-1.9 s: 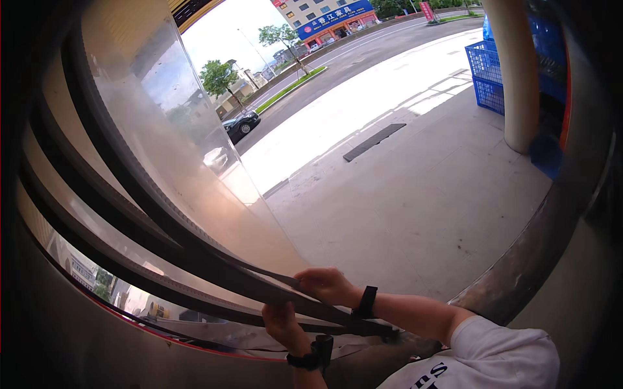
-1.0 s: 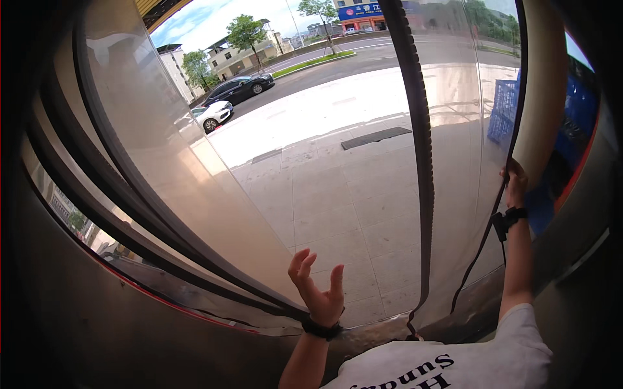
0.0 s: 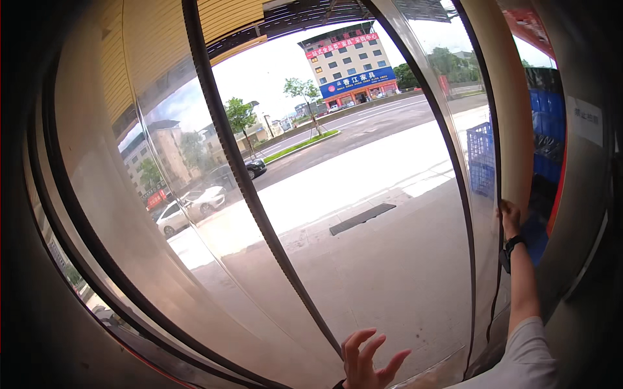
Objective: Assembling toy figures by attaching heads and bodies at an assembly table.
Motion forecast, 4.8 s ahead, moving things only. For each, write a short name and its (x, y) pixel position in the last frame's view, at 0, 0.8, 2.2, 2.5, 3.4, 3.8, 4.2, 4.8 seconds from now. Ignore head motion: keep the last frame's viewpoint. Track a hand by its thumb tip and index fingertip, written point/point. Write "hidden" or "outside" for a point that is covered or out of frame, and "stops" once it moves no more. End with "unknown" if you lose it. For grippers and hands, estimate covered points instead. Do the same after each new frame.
clear black-edged curtain strip: (482, 194) (458, 120) (401, 111) (446, 112) (477, 170) (513, 205) stops
clear black-edged curtain strip: (190, 219) (190, 219) (190, 219) (190, 219) (190, 219) (190, 219) (308, 293) (285, 238)
left hand: (404, 350)/(379, 333) (377, 355)/(365, 340) (404, 255)/(398, 254) (468, 240)/(453, 230) (434, 328)/(424, 322) (307, 335)/(273, 331) (256, 344)/(254, 343) (232, 339)/(226, 332)
right hand: (501, 202)/(498, 203) (518, 202)/(513, 207) (476, 112)/(472, 120) (502, 99)/(499, 105) (599, 193)/(595, 174) (347, 345)/(365, 295) (401, 283)/(401, 273) (428, 316)/(450, 272)

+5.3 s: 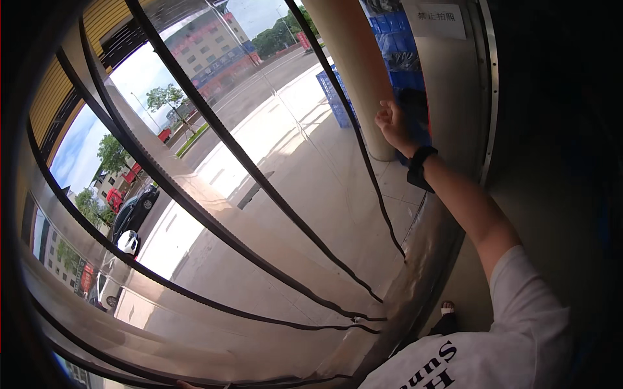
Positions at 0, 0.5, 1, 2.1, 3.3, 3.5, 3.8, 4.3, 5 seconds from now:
clear black-edged curtain strip: (307, 156) (277, 128) (230, 65) (327, 26) (280, 3) (256, 17) (260, 25) (274, 40) (301, 31)
left hand: (178, 383)/outside (297, 315)/(269, 324) (298, 204)/(296, 206) (382, 96)/(365, 84) (328, 128)/(315, 128) (317, 136)/(310, 133) (321, 133)/(315, 124) (321, 122)/(316, 118) (310, 110)/(308, 106)
right hand: (373, 119)/(378, 106) (310, 44)/(321, 43) (307, 49)/(303, 52) (361, 12)/(360, 17) (288, 2)/outside (261, 13)/outside (263, 22)/(252, 4) (279, 18)/(273, 6) outside

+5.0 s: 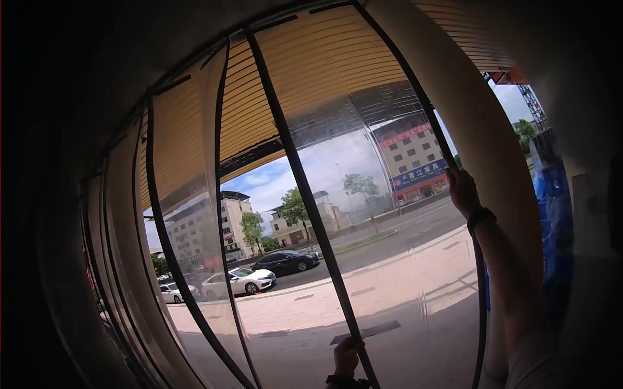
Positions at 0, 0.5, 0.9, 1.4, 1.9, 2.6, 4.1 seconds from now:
clear black-edged curtain strip: (399, 229) (517, 216) (511, 259) (469, 363) hidden hidden hidden
clear black-edged curtain strip: (200, 258) (278, 299) (360, 331) (371, 370) (407, 373) outside hidden
clear black-edged curtain strip: hidden (175, 324) (175, 324) (175, 324) (175, 324) outside (141, 351)
left hand: (356, 346)/(359, 339) outside outside outside outside outside (170, 384)/(170, 383)
right hand: (447, 172)/(447, 156) (538, 129)/(538, 121) unknown

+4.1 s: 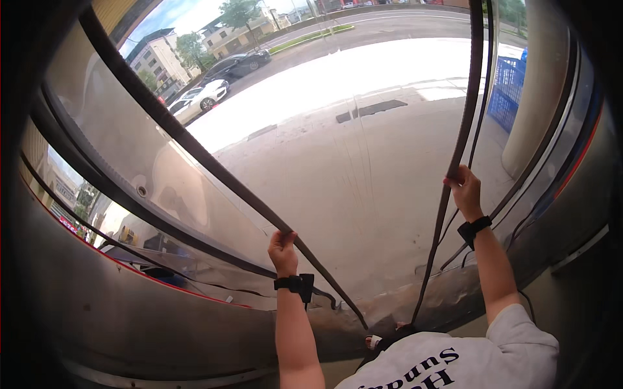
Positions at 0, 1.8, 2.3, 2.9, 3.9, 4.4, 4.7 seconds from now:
clear black-edged curtain strip: (350, 170) (205, 216) (205, 216) hidden hidden hidden hidden
clear curtain strip with eyelet: (165, 194) (200, 182) (210, 186) (217, 218) stops
clear curtain strip with eyelet: hidden (122, 187) (102, 196) (120, 236) (150, 253) (152, 250) (138, 214)
left hand: (293, 232)/(290, 230) (249, 252)/(234, 253) (189, 233)/(186, 237) (166, 268)/(158, 264) (148, 262)/(156, 264) stops
right hand: (447, 179)/(450, 171) (277, 229)/(273, 231) (353, 204)/(347, 204) (253, 272)/(250, 263) (235, 251)/(238, 239) (229, 245)/(225, 235) (210, 274)/(206, 267)

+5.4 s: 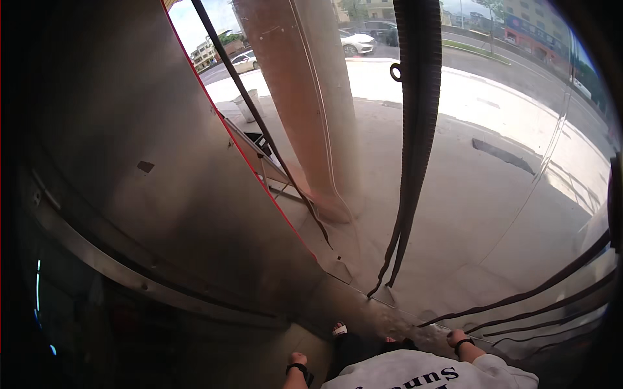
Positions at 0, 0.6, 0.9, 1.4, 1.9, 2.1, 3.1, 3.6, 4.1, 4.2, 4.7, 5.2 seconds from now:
left hand: (306, 353)/(304, 352) outside (247, 342)/(247, 341) (240, 377)/(243, 375) outside outside outside outside unknown
right hand: (447, 340)/(446, 338) (352, 315)/(348, 312) (283, 244)/(280, 231) (128, 238)/(102, 256) outside outside unknown

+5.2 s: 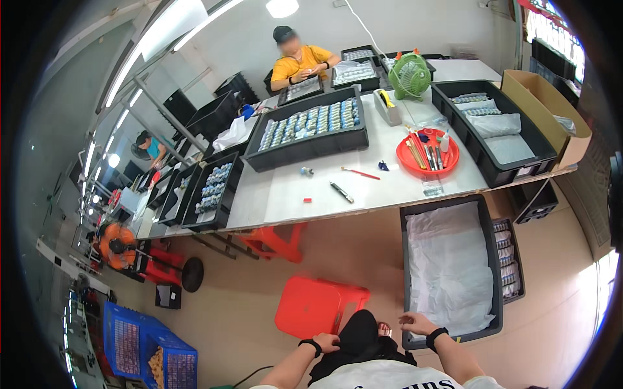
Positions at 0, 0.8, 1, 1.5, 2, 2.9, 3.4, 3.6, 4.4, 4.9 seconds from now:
bunch of blue-headed toy figures: hidden hidden hidden hidden hidden (290, 145) (292, 146) (293, 143) (265, 123) (297, 181)
left hand: (338, 348)/(339, 342) (298, 268)/(300, 272) (286, 267)/(289, 272) (288, 265)/(288, 264) (247, 186)/(248, 183) (287, 154)/(302, 140) (289, 154)/(298, 143) (291, 152)/(298, 142) (268, 132)/(269, 117) (290, 197)/(303, 184)
right hand: (403, 327)/(401, 318) (368, 283)/(369, 284) (362, 279)/(359, 282) (373, 305)/(372, 308) (376, 239)/(381, 231) (382, 191)/(393, 184) (384, 192)/(395, 185) (384, 191)/(394, 184) (383, 188)/(392, 182) (315, 140)/(310, 128)

